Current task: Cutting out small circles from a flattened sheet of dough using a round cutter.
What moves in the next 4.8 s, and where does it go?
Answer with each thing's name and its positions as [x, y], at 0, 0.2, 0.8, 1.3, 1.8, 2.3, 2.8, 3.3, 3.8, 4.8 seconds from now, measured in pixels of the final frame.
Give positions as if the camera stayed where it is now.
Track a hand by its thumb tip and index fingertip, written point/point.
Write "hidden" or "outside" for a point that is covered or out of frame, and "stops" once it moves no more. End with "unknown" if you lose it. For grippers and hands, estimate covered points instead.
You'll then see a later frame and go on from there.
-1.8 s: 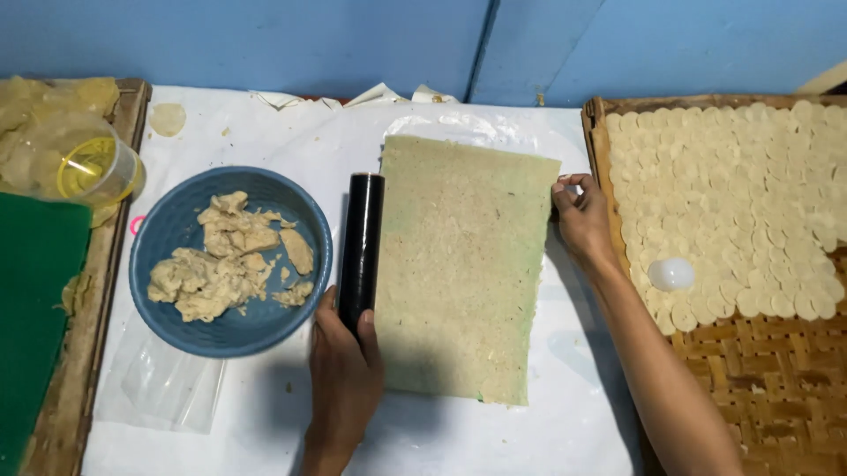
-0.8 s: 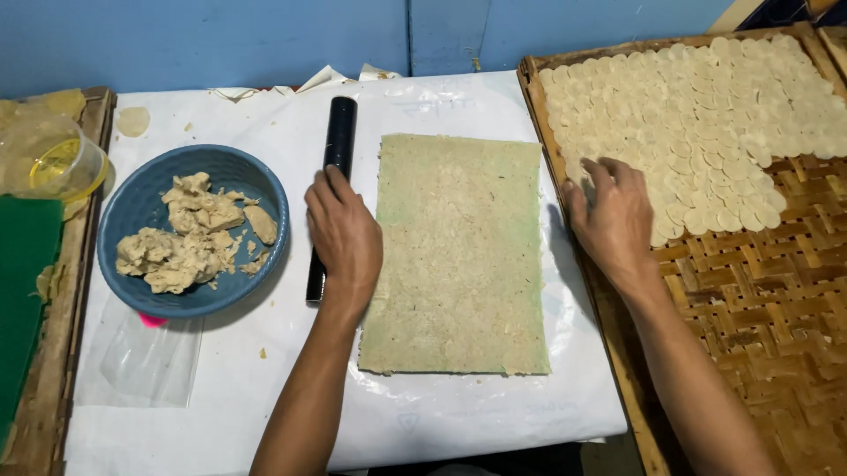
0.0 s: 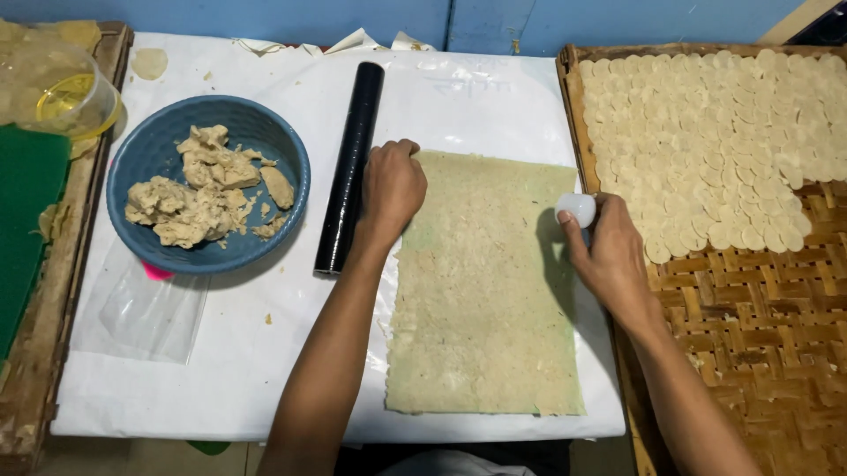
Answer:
flattened dough sheet on green mat: [487, 275] [491, 298] [494, 306] stops
small white round cutter: [576, 210] [564, 209] [429, 203] [422, 205] [420, 202] [422, 205] [446, 192] [454, 203] stops
left hand: [409, 164]/[416, 153] [403, 199]/[413, 176] [390, 209]/[411, 196] [393, 210]/[409, 196] stops
right hand: [563, 216]/[590, 204] [553, 214]/[582, 203] [431, 223]/[437, 188] [434, 221]/[425, 193] [417, 219]/[433, 197] [421, 218]/[430, 196] [447, 205]/[453, 179] [451, 220]/[462, 192] [445, 215]/[462, 196] [448, 214]/[460, 194]

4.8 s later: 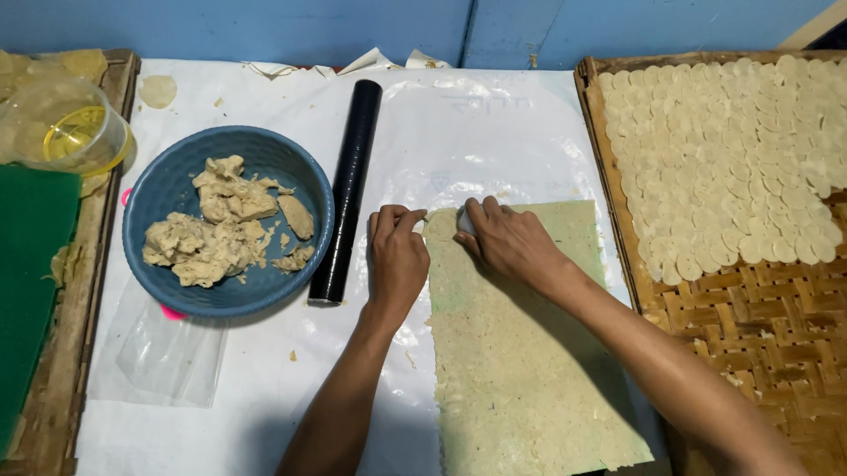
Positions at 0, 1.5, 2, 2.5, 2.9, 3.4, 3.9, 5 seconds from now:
small white round cutter: [472, 221] [498, 215] [502, 216] [528, 218] [518, 209] [516, 208] [558, 207] [546, 208]
left hand: [408, 239]/[425, 218] [413, 221]/[423, 219] stops
right hand: [465, 233]/[476, 212] [493, 228]/[499, 205] [497, 226]/[501, 203] [519, 232]/[531, 204] [508, 222]/[521, 202] [508, 218]/[522, 204] [553, 219]/[565, 192] [536, 215]/[550, 203]

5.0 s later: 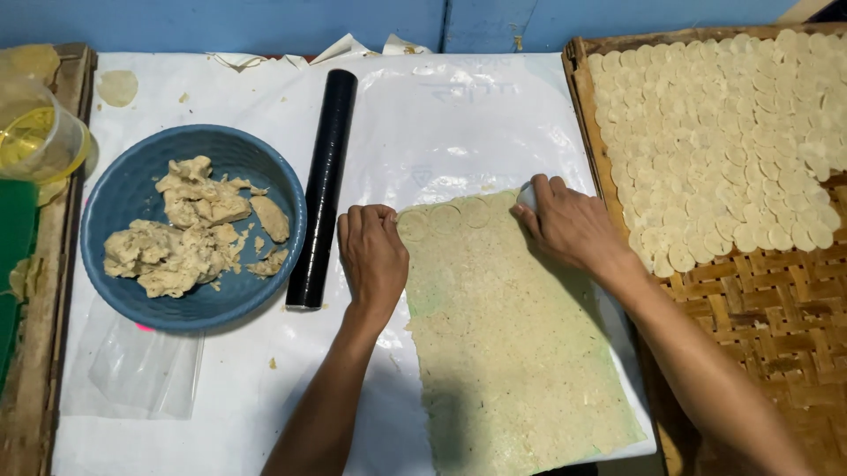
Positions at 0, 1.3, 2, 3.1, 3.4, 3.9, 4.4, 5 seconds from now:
small white round cutter: [533, 198] [559, 194] [435, 255] [423, 251] [463, 243] [451, 243] [453, 246] [491, 236]
right hand: [523, 207]/[538, 193] [551, 199]/[564, 183] [429, 272]/[438, 238] [421, 269]/[429, 237] [458, 255]/[470, 224] [436, 254]/[460, 235] [445, 261]/[458, 233] [483, 248]/[496, 220]

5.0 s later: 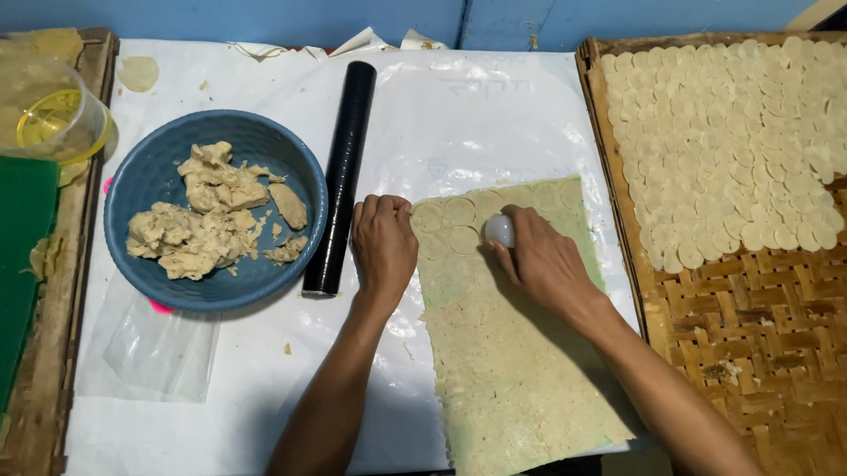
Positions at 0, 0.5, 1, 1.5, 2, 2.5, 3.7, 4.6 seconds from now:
small white round cutter: [500, 231] [493, 235] [491, 235] [495, 234] [528, 233] [521, 233] [553, 222] [601, 213]
right hand: [493, 242]/[505, 216] [483, 243]/[501, 224] [483, 250]/[492, 225] [481, 244]/[491, 222] [520, 247]/[529, 219] [513, 240]/[525, 221] [534, 224]/[556, 221] [593, 220]/[606, 199]

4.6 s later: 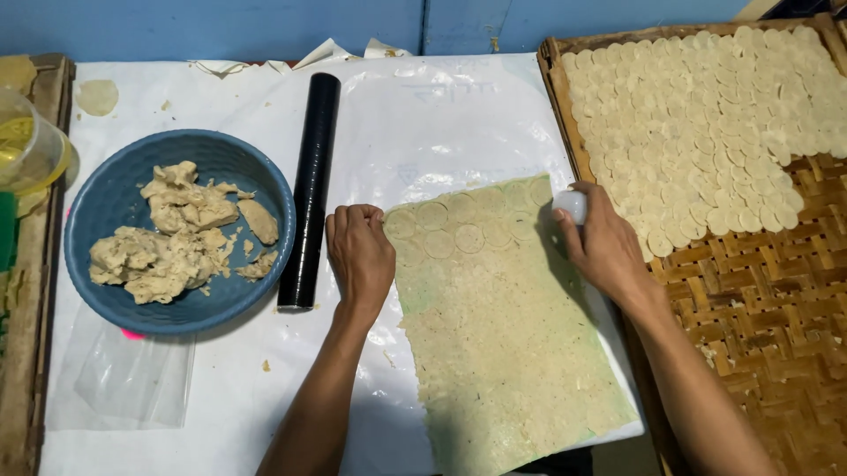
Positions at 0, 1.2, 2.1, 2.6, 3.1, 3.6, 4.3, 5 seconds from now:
flattened dough sheet on green mat: [495, 313] [495, 313] [500, 289] stops
small white round cutter: [570, 208] [553, 219] [553, 158] [423, 263] [416, 260] [415, 257] [433, 289] [426, 286]
left hand: [375, 219]/[378, 221] [378, 219]/[380, 221] [375, 209]/[381, 209] stops
right hand: [563, 215]/[574, 194] [543, 225]/[560, 212] [563, 148]/[556, 162] [413, 279]/[421, 245] [409, 276]/[422, 246] [409, 273]/[419, 244] [426, 303]/[433, 272] [420, 301]/[429, 272]

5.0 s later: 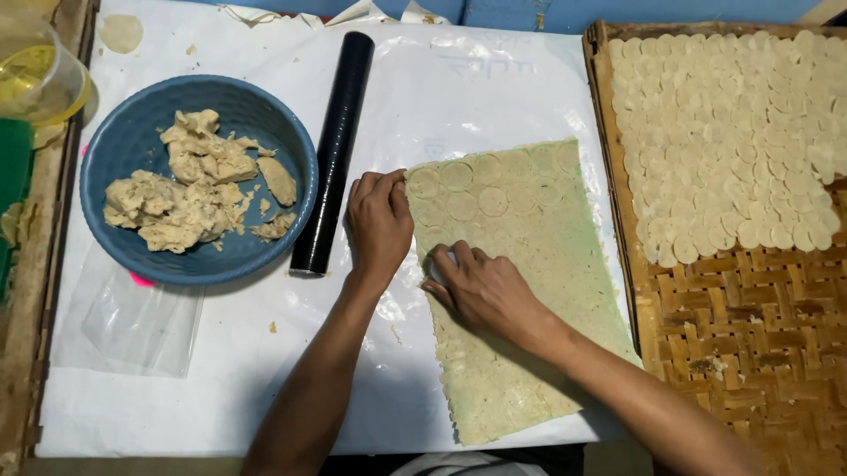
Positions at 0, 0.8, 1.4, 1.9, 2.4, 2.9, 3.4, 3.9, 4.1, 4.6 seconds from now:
small white round cutter: [442, 266] [471, 234] [466, 230] [466, 232] [513, 233] [501, 225] [500, 227] [479, 238] [452, 244] [433, 238]
right hand: [434, 281]/[447, 252] [465, 250]/[471, 217] [457, 243]/[470, 217] [457, 246]/[466, 219] [508, 246]/[518, 215] [481, 235]/[506, 221] [491, 238]/[503, 212] [471, 251]/[484, 219] [446, 261]/[457, 225] [425, 251]/[443, 223]

